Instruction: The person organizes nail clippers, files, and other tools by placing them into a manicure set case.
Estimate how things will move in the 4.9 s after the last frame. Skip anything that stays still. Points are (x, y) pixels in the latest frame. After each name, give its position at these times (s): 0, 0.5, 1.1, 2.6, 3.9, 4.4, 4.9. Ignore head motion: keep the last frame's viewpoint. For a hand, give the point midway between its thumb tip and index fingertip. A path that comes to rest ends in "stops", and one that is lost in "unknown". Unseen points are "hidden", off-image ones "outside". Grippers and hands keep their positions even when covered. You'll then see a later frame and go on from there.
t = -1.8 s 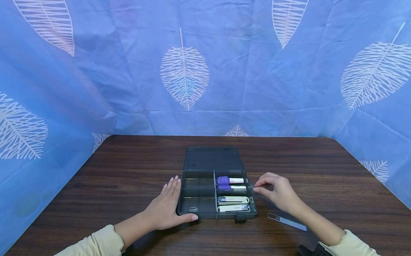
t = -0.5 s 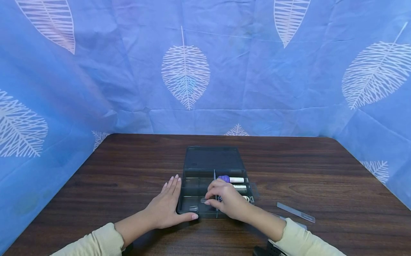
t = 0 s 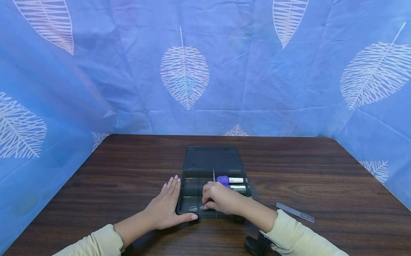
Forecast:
translucent glass nail file: hidden hidden hidden (287, 222) (278, 211) (267, 202) (241, 191)
right hand: (207, 208) (206, 208) (225, 190) (301, 226) (291, 214) (280, 206) (256, 194)

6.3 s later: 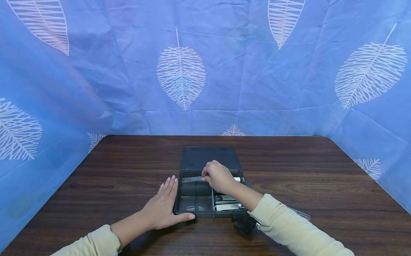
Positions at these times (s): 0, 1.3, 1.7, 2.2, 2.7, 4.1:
right hand: (207, 179) (214, 173) (228, 178) (250, 183) (265, 190) (305, 214)

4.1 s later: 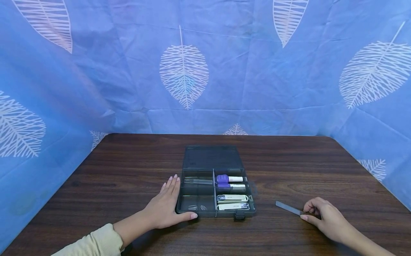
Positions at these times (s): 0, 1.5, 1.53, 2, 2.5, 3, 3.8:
translucent glass nail file: (294, 210) (274, 187) (273, 186) (254, 179) (232, 178) (216, 179) (199, 184)
right hand: (308, 215) (286, 192) (284, 191) (265, 184) (244, 182) (228, 181) (208, 183)

